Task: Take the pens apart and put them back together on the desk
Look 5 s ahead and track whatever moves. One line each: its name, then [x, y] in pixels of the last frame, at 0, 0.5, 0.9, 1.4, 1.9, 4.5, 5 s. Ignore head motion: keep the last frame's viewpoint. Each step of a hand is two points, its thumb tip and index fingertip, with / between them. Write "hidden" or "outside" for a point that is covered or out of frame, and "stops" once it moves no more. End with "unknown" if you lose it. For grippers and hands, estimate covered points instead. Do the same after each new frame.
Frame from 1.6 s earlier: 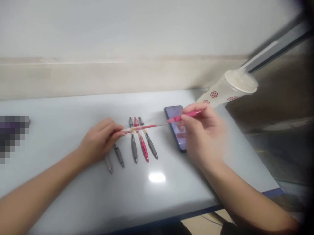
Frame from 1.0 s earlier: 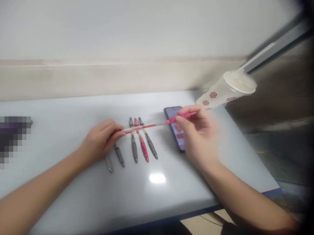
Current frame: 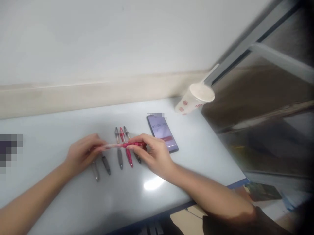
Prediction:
red pen with clear barrel: [120, 145] [118, 144] [115, 145] [115, 143] [114, 143] [106, 144] [109, 144]
left hand: [102, 146]/[104, 148] [105, 140]/[103, 145] [107, 141]/[103, 145] [106, 141]/[101, 145] [107, 141]/[103, 145] [110, 127]/[107, 124] [112, 127]/[109, 125]
right hand: [128, 147]/[127, 146] [126, 148]/[128, 146] [128, 144]/[134, 155] [126, 147]/[133, 151] [127, 147]/[134, 154] unknown

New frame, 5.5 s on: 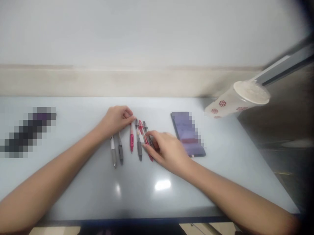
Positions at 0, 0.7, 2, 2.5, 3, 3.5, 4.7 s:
red pen with clear barrel: [132, 135] [132, 136] [134, 140] [136, 143] [133, 141] [134, 138] [145, 141]
black pen with grey grip: [120, 146] [120, 146] [120, 146] [120, 146] [121, 143] [131, 142] [154, 129]
black pen with clear barrel: [139, 140] [139, 140] [138, 140] [139, 141] [139, 140] [138, 138] [149, 141]
red pen with clear barrel: [146, 140] [147, 139] [142, 139] [144, 140] [143, 140] [142, 137] [153, 141]
black pen with clear barrel: [150, 137] [151, 142] [146, 141] [148, 142] [148, 141] [147, 137] [156, 143]
left hand: [136, 118]/[132, 119] [136, 119]/[132, 119] [137, 120]/[134, 123] [138, 123]/[136, 123] [124, 126]/[122, 121] [133, 125]/[133, 123] [137, 124]/[134, 123]
right hand: [144, 144]/[146, 138] [144, 142]/[146, 136] [144, 149]/[143, 146] [144, 153]/[141, 148] [143, 155]/[142, 150] [139, 178]/[131, 155] [163, 130]/[173, 148]

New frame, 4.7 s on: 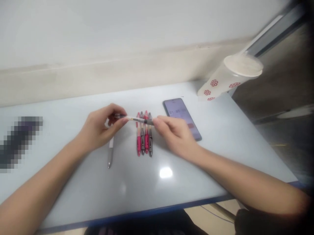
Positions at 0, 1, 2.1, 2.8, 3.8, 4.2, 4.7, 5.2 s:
black pen with grey grip: [139, 120] [134, 138] [132, 131] [136, 123] [136, 122] [133, 129] [135, 139] [128, 132]
left hand: [125, 118]/[123, 117] [127, 136]/[117, 147] [120, 135]/[119, 140] [117, 133]/[119, 136] [117, 133]/[119, 135] [119, 135]/[121, 138] [124, 140]/[128, 142] [121, 134]/[123, 132]
right hand: [151, 119]/[164, 137] [141, 142]/[140, 135] [146, 131]/[145, 130] [157, 114]/[160, 106] [155, 114]/[159, 107] [146, 125]/[149, 119] [143, 135]/[153, 143] [142, 136]/[144, 130]

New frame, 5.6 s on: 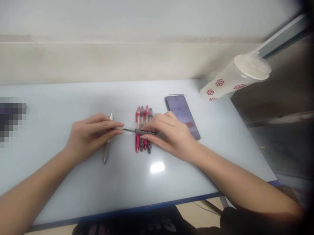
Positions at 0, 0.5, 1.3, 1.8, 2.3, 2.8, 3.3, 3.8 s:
black pen with grey grip: [130, 131] [129, 127] [130, 123] [131, 123] [128, 129] [123, 131] [124, 117] [125, 127]
left hand: [119, 130]/[122, 127] [118, 126]/[121, 127] [111, 121]/[118, 121] [111, 121]/[116, 120] unknown
right hand: [142, 137]/[141, 131] [143, 138]/[140, 129] [157, 129]/[153, 136] [149, 129]/[149, 128] [144, 138]/[146, 142] [119, 139]/[121, 127] [125, 115]/[124, 97] [127, 123]/[125, 105]

